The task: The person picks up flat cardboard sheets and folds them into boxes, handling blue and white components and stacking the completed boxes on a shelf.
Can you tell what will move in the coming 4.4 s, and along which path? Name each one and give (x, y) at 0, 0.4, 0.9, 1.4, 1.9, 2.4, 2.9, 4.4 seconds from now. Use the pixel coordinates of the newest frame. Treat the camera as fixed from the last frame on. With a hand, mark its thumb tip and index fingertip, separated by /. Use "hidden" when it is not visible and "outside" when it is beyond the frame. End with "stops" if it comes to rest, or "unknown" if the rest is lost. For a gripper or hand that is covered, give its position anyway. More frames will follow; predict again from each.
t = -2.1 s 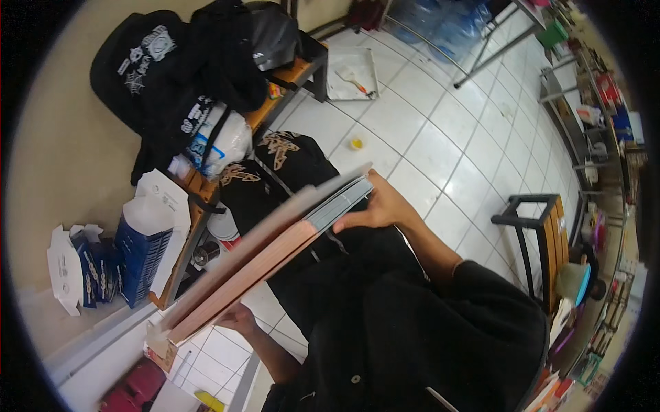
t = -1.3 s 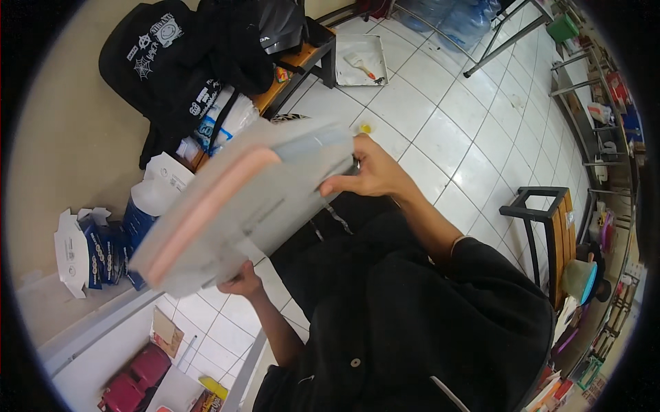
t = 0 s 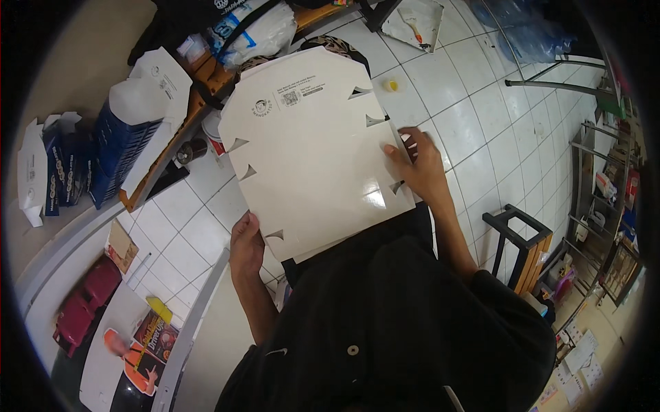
stack of flat white cardboard sheets: (312, 157) (315, 156) (314, 153) (322, 151) (320, 147) (311, 155) (291, 159) (282, 168)
blue and white cardboard box: (312, 154) (315, 154) (315, 151) (334, 145) (328, 143) (348, 140) (412, 121) (394, 127)
left hand: (252, 214)/(265, 204) (252, 215)/(263, 208) (261, 215)/(268, 210) (267, 215)/(274, 210) (267, 207)/(275, 204) (276, 199)/(269, 191) (281, 199)/(273, 192) (262, 148)/(230, 123)
right hand: (388, 148)/(402, 134) (379, 149)/(399, 135) (379, 137)/(389, 134) (401, 136)/(399, 120) (393, 138)/(392, 123) (418, 135)/(415, 117) (515, 135)/(512, 115) (485, 140)/(488, 117)

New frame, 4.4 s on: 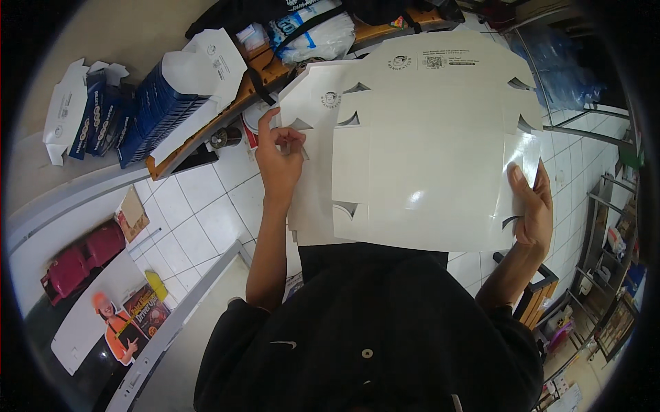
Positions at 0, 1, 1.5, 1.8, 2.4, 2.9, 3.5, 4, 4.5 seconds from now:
stack of flat white cardboard sheets: (320, 165) (351, 157) (352, 159) (352, 159) (344, 153) (355, 155) stops
blue and white cardboard box: (433, 144) (354, 156) (355, 158) (355, 158) (351, 156) (362, 158) (354, 153) stops
left hand: (306, 141)/(280, 111) (300, 149)/(291, 131) (303, 161)/(287, 142) (294, 170)/(273, 157) (290, 185)/(269, 176) (290, 182)/(268, 169) (335, 206)/(323, 174) (340, 188)/(320, 159) (336, 180)/(311, 151)
right hand: (513, 166)/(517, 148) (412, 176)/(415, 165) (410, 159)/(422, 146) (411, 164)/(426, 147) (398, 159)/(421, 144) (389, 166)/(425, 143) (338, 189)/(358, 159) (369, 180)/(374, 155) (365, 181)/(373, 153)

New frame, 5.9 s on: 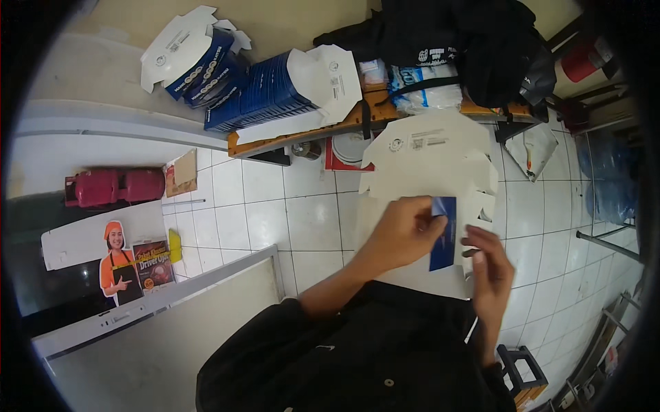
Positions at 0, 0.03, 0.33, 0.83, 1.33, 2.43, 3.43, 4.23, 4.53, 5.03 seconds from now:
blue and white cardboard box: (425, 204) (421, 201) (389, 193) (452, 97) (411, 128) (406, 132) (452, 178) (413, 203) (418, 204) (459, 171)
left hand: (450, 222)/(443, 220) (441, 220)/(437, 217) (364, 190)/(372, 156) (401, 83)/(411, 70) (412, 126)/(420, 118) (417, 134)/(421, 136) (399, 231)/(394, 202) (392, 208)/(396, 193) (402, 215)/(405, 192) (399, 221)/(401, 131)
right hand: (474, 250)/(477, 236) (482, 248)/(488, 232) (513, 230)/(527, 204) (493, 234)/(490, 167) (466, 185)/(461, 157) (457, 184)/(461, 167) (502, 233)/(514, 199) (415, 196)/(419, 169) (429, 201)/(429, 189) (517, 228)/(534, 160)

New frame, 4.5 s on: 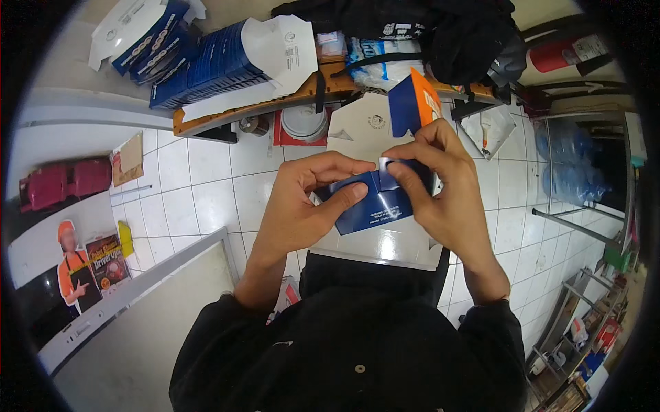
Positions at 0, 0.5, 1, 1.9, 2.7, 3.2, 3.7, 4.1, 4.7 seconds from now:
blue and white cardboard box: (384, 177) (432, 142) (373, 173) (365, 161) (381, 150) (389, 154) (283, 53) hidden (122, 16)
blue and white cardboard box: hidden hidden hidden hidden hidden hidden (384, 188) (384, 188) (389, 172)
left hand: (366, 189)/(368, 164) (369, 195)/(372, 95) (400, 183)/(401, 173) (377, 174)/(377, 138) (379, 142)/(383, 120) (389, 188)/(391, 149) (267, 134)/(169, 104) (263, 158)/(205, 127) (342, 198)/(320, 175)
right hand: (395, 173)/(395, 161) (489, 202)/(506, 136) (461, 153)/(458, 92) (399, 161)/(395, 144) (418, 156)/(413, 152) (415, 166)/(413, 157) (392, 126)/(422, 97) unknown

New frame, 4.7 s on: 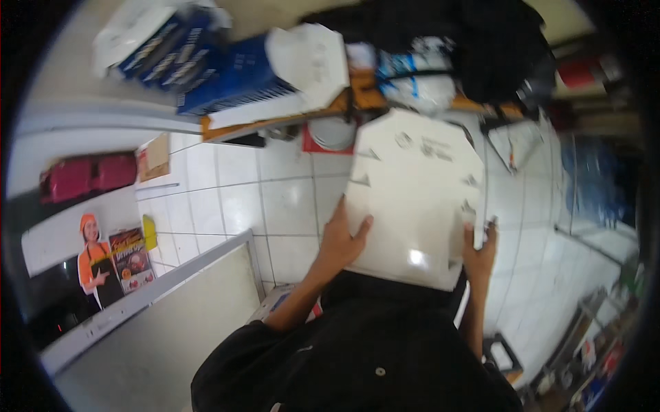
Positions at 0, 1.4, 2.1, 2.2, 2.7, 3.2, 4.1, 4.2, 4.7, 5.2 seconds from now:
blue and white cardboard box: (410, 199) (414, 205) (484, 171) (470, 175) (426, 172) (460, 186) (383, 217) (385, 222) (435, 131) (409, 210)
left hand: (365, 219)/(344, 195) (449, 223)/(436, 209) (430, 152)/(429, 134) (434, 161)/(433, 141) (423, 170)/(427, 152) (345, 240)/(347, 216) (362, 231)/(365, 217) (358, 222)/(363, 203) (370, 231)/(363, 129) (403, 206)/(409, 201)
right hand: (461, 222)/(478, 213) (457, 235)/(447, 234) (463, 276)/(473, 250) (467, 246)/(477, 220) (455, 205)/(464, 195) (454, 246)/(464, 217) (393, 238)/(401, 210) (385, 249)/(396, 201) (487, 159)/(472, 120) (429, 197)/(430, 160)

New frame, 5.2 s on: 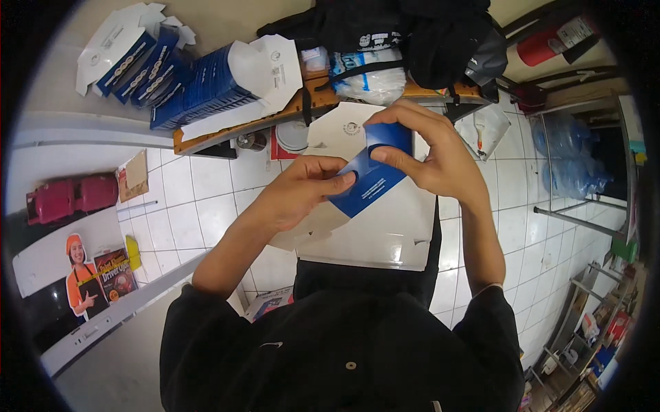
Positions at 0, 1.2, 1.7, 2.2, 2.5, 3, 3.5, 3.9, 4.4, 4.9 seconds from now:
blue and white cardboard box: (356, 183) (341, 147) (345, 160) (351, 179) (232, 79) (127, 46) stops
left hand: (352, 182)/(361, 179) (249, 145)/(236, 122) (341, 159)/(340, 134) (342, 209)/(338, 166) (210, 160)/(174, 131) (72, 120)/(60, 107) (140, 87)/(119, 87) (331, 207)/(304, 187) (343, 213)/(306, 182) (359, 233)/(348, 203)
right hand: (372, 167)/(370, 133) (387, 145)/(378, 137) (375, 167)/(369, 160) (362, 185)/(363, 159) (437, 144)/(453, 107) (441, 172)/(447, 154) (447, 188)/(458, 177) (415, 204)/(440, 193) (393, 212)/(434, 191) (358, 228)/(387, 199)

